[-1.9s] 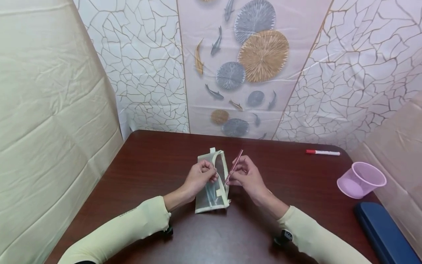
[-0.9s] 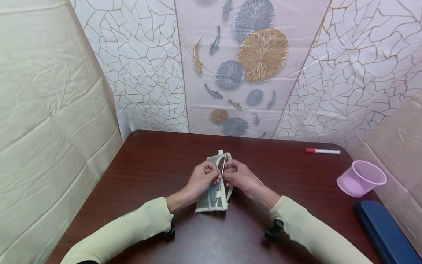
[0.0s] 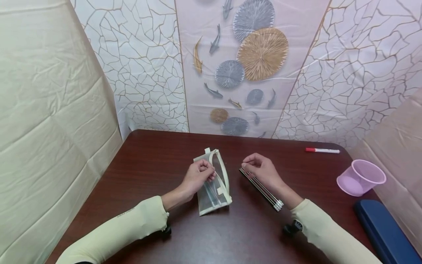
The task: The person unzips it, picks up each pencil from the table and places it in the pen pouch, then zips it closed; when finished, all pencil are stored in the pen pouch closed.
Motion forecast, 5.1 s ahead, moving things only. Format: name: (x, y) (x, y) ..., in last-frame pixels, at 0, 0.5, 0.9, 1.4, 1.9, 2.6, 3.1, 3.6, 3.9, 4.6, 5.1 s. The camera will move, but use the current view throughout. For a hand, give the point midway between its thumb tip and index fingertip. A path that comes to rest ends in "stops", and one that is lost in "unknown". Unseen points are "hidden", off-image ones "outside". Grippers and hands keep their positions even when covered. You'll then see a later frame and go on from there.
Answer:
red-pink pencil: (264, 186) (264, 186) (264, 186) (267, 185) (270, 182) (242, 164) (229, 173) (223, 178) (222, 178) hidden hidden
right hand: (247, 164) (263, 165) (262, 175) (262, 176) (264, 174) (248, 154) (235, 166) (229, 170) (228, 171) (240, 166) (258, 166)

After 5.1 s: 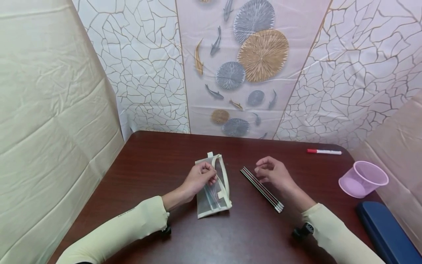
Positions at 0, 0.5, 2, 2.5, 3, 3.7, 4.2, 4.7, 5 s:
cream mesh pen pouch: (214, 187) (214, 188) (219, 184) stops
dark striped pencil: (264, 186) (264, 186) (268, 186) (268, 185) (263, 171) (231, 164) (226, 171) (225, 175) (223, 177)
right hand: (259, 167) (262, 176) (262, 178) (262, 176) (261, 162) (236, 155) (231, 162) (229, 165) (227, 166)

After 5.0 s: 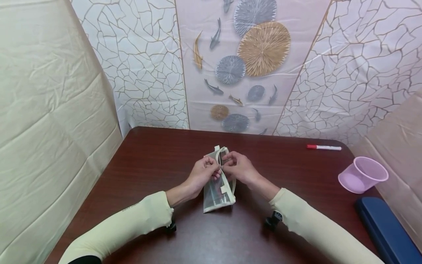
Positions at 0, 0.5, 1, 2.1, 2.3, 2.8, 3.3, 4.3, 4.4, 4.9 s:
red-pink pencil: (263, 185) (263, 185) (263, 185) (266, 183) (267, 183) (262, 175) (237, 162) (224, 174) (224, 174) hidden
right hand: (227, 163) (245, 159) (257, 163) (261, 175) (264, 177) (260, 168) (242, 153) (231, 166) stops

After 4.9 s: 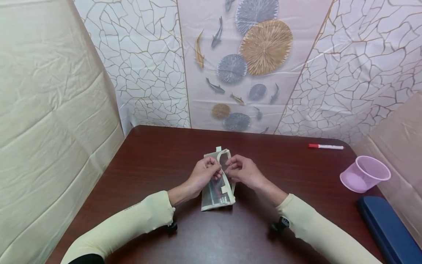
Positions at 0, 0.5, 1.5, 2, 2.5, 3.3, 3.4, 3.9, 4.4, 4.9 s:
dark striped pencil: (263, 185) (263, 185) (263, 185) (263, 185) (266, 184) (256, 171) (251, 169) (239, 160) (229, 169) (225, 172)
right hand: (231, 167) (251, 158) (259, 175) (260, 176) (260, 175) (254, 160) (251, 156) (246, 150) (236, 160) (232, 163)

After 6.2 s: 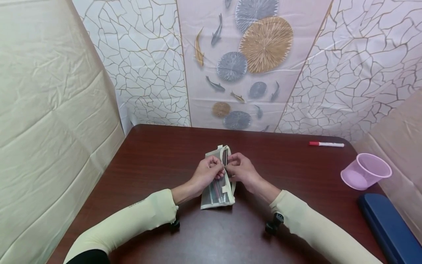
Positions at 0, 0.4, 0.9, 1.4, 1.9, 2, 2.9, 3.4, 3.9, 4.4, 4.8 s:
dark striped pencil: (262, 185) (262, 185) (262, 185) (262, 185) (262, 185) (262, 184) (263, 179) (243, 157) (232, 169) (227, 174) (227, 175)
right hand: (230, 163) (227, 168) (234, 165) (257, 159) (259, 174) (258, 175) (258, 166) (250, 150) (238, 160) (234, 162) (235, 162)

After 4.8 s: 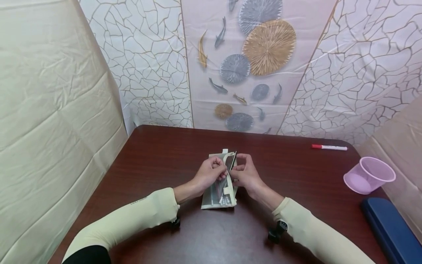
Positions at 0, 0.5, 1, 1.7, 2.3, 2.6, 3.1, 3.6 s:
dark striped pencil: (229, 176) (230, 175) (236, 167) (228, 176) (228, 177) (229, 177) (230, 179) hidden
right hand: (237, 163) (237, 161) (243, 155) (236, 164) (237, 165) (238, 165) (236, 167) (232, 173)

